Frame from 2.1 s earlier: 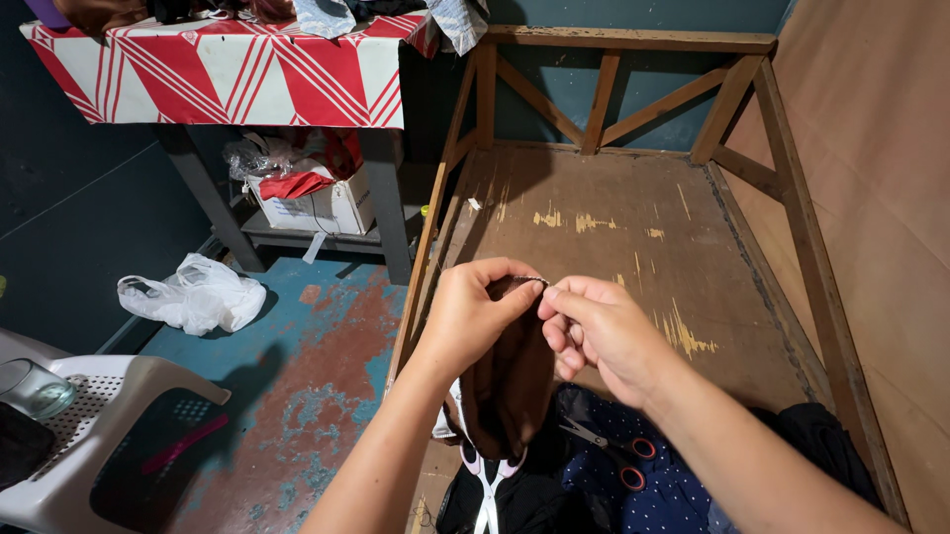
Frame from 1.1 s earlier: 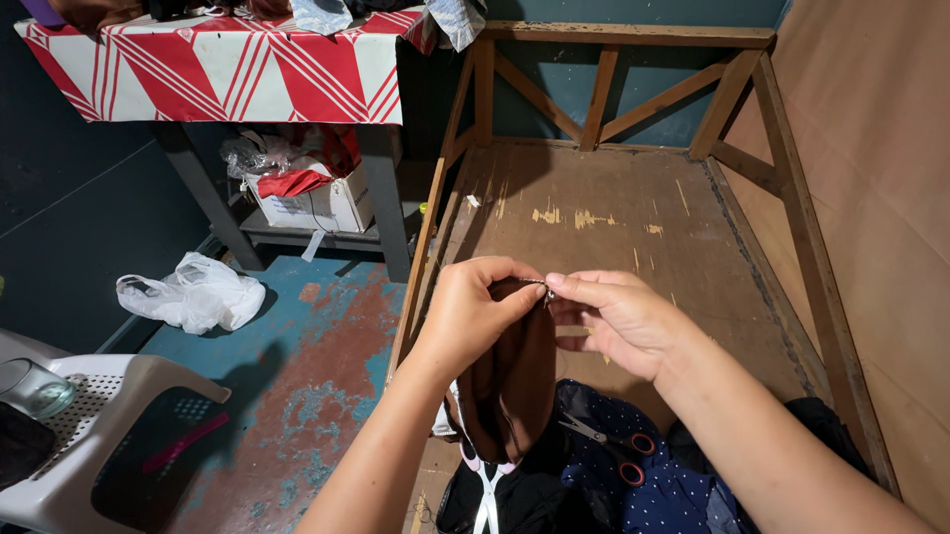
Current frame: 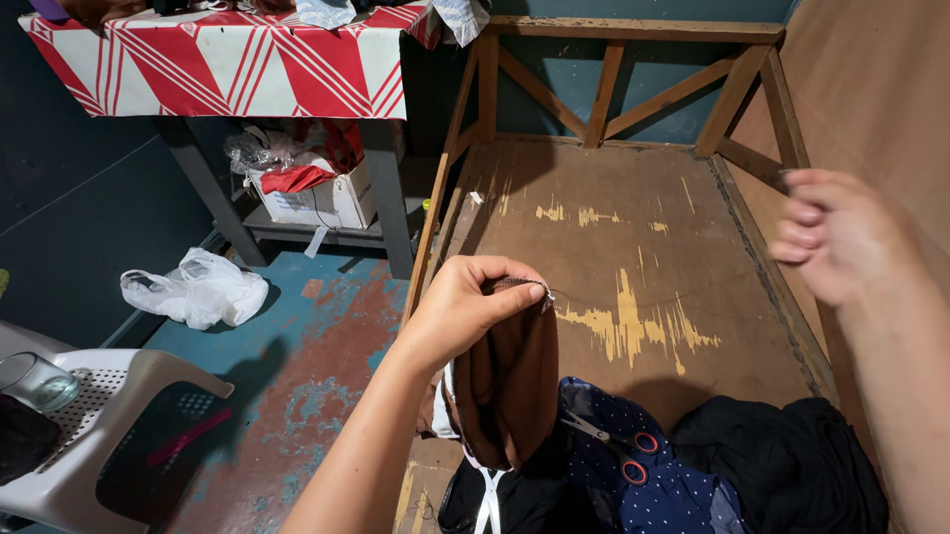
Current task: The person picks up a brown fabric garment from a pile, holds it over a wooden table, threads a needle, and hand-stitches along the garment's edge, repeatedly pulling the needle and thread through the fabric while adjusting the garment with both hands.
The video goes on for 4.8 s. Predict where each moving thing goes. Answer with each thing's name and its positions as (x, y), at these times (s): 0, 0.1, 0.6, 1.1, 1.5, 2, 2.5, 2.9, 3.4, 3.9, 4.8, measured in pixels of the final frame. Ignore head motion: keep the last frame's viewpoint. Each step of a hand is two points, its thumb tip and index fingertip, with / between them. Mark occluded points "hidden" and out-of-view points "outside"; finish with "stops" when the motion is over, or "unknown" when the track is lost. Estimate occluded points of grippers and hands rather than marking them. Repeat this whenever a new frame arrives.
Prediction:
sewing needle with dark thread: (784, 177) (774, 181) (550, 283) (677, 213) (754, 224) (673, 248) (569, 279) (560, 282) (556, 287) stops
left hand: (539, 294)/(542, 292) (538, 294)/(541, 291) (533, 289)/(538, 286) (527, 286)/(530, 283) (523, 284)/(526, 281) (525, 282)/(529, 282) (532, 279)/(538, 283) (534, 280)/(540, 286) (535, 281)/(543, 284) (537, 281)/(547, 285) (543, 281)/(551, 282)
right hand: (805, 192)/(798, 184) (789, 194)/(788, 180) (551, 297)/(545, 291) (664, 238)/(663, 237) (763, 228)/(767, 229) (716, 233)/(692, 231) (581, 272)/(572, 277) (571, 273)/(565, 282) (569, 279)/(561, 289) stops

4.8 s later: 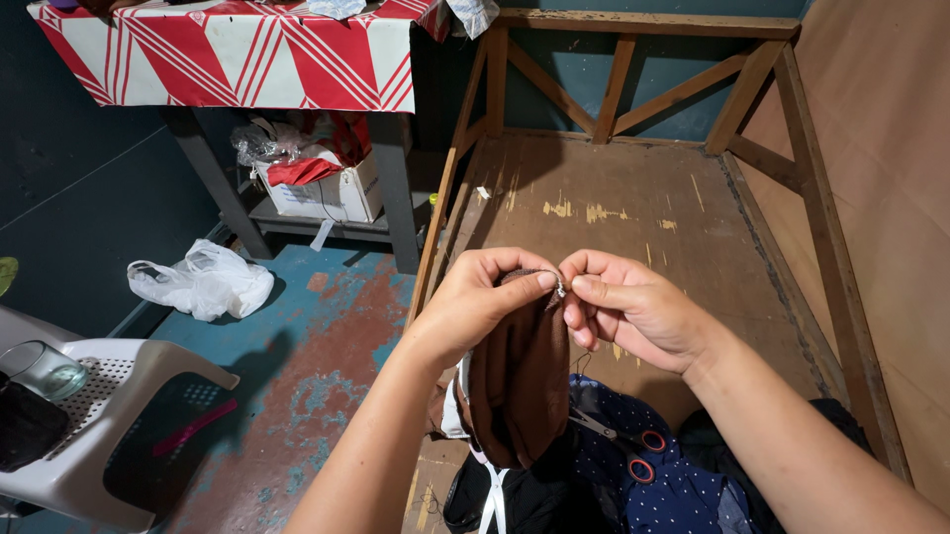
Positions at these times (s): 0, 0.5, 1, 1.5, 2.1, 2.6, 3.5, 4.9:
sewing needle with dark thread: (566, 286) (560, 275) (549, 266) (553, 264) (593, 251) (843, 162) hidden (720, 229)
left hand: (550, 276)/(558, 278) (548, 274)/(553, 275) (529, 259)/(546, 267) (531, 262)/(547, 269) (545, 266)/(559, 276) (537, 272)/(549, 280) (518, 270)/(530, 280) (519, 265)/(532, 275)
right hand: (578, 277)/(564, 285) (573, 269)/(562, 264) (550, 283)/(554, 257) (555, 280)/(548, 259) (607, 231)/(582, 236) (857, 145)/(823, 158) (893, 142)/(869, 125) (740, 235)/(724, 238)

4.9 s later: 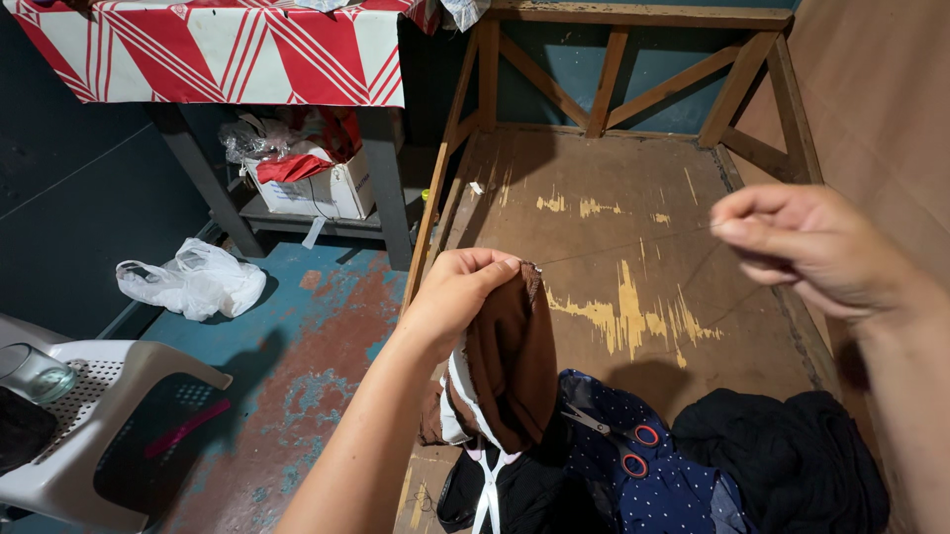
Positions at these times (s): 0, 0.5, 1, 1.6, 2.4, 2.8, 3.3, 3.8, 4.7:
sewing needle with dark thread: (712, 224) (645, 269) (552, 274) (551, 280) (555, 277) (556, 276) (553, 273) (553, 276) (645, 226)
left hand: (513, 262)/(525, 271) (519, 261)/(531, 272) (527, 260)/(539, 271) (528, 263)/(538, 272) (536, 274)/(539, 260) (538, 271)/(535, 260) (543, 272)/(540, 265) (540, 281)/(541, 274) (539, 285)/(540, 284)
right hand: (733, 230)/(716, 233) (662, 272)/(641, 271) (569, 277)/(559, 294) (562, 288)/(555, 303) (567, 288)/(554, 296) (567, 289)/(553, 295) (566, 289)/(553, 289) (568, 281)/(557, 289) (684, 209)/(672, 216)

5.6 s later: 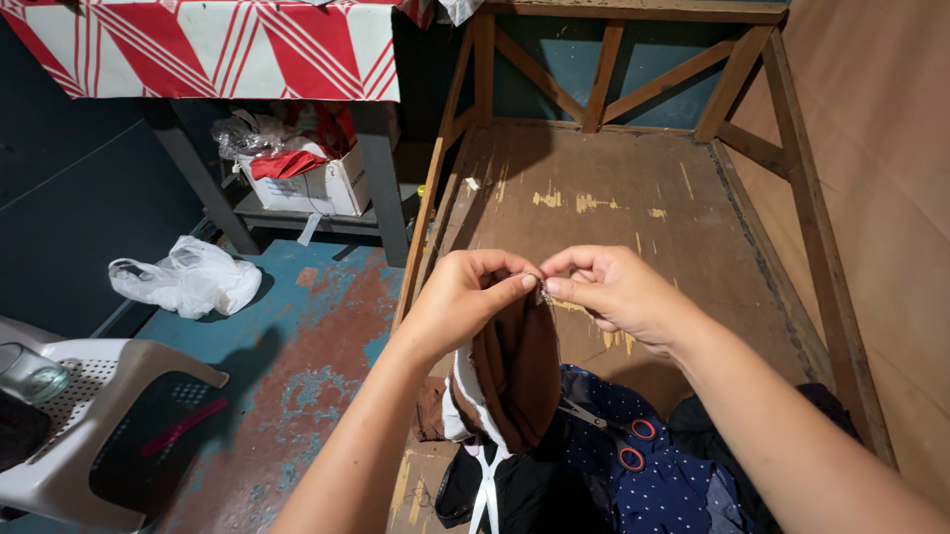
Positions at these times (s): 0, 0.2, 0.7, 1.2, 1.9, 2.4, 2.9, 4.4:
sewing needle with dark thread: (543, 276) (575, 267) (551, 276) (676, 232) (746, 240) (612, 262) (562, 284) (556, 291)
right hand: (550, 285)/(541, 283) (574, 267)/(572, 270) (556, 281)/(550, 285) (682, 234)/(678, 238) (749, 240)/(745, 241) (619, 265)/(609, 266) (573, 278)/(566, 284) (562, 289)/(558, 293)

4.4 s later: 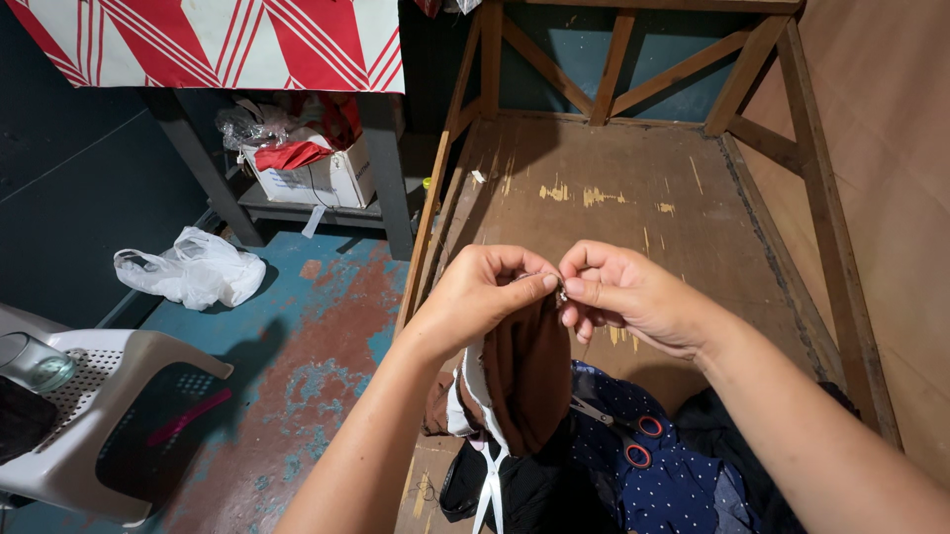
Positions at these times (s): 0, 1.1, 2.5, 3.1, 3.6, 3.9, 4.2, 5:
sewing needle with dark thread: (564, 286) (544, 272) (582, 262) (638, 236) (800, 174) (846, 179) (823, 180) (551, 279)
left hand: (551, 278)/(555, 281) (537, 269)/(547, 275) (524, 270)/(536, 275) (524, 268)/(533, 274) (520, 266)/(531, 274) (517, 268)/(528, 276) (524, 270)/(532, 278) (530, 261)/(538, 271)
right hand: (570, 284)/(566, 288) (552, 287)/(549, 266) (600, 263)/(585, 263) (644, 237)/(640, 234) (806, 173)/(807, 171) (853, 172)/(858, 175) (838, 196)/(828, 186) (563, 285)/(553, 298)

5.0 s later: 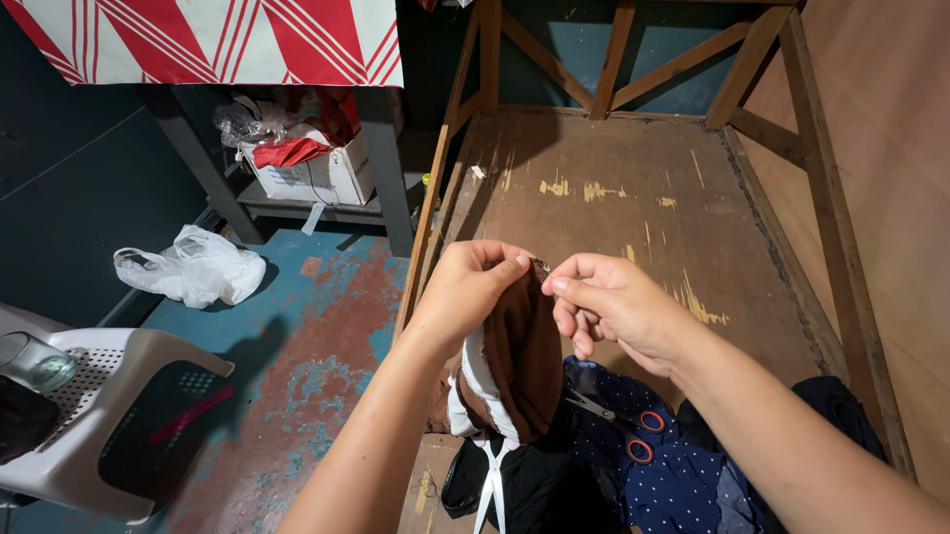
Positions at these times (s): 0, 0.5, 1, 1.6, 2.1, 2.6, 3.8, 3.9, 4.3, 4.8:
sewing needle with dark thread: (546, 274) (548, 274) (550, 268) (548, 272) (553, 270) (555, 271) (560, 273) (579, 260) (756, 204) (833, 203)
left hand: (525, 257)/(534, 267) (529, 263)/(534, 266) (538, 267)/(533, 258) (537, 273)/(536, 266) (546, 274)/(543, 272) (548, 279)/(546, 275) (545, 278)/(544, 278) stops
right hand: (559, 280)/(549, 294) (556, 284)/(550, 294) (560, 282)/(552, 285) (557, 282)/(554, 298) (567, 264)/(558, 276) (565, 261)/(560, 264) (566, 277)/(558, 277) (589, 262)/(581, 261) (764, 206)/(759, 206) (839, 202)/(839, 205)

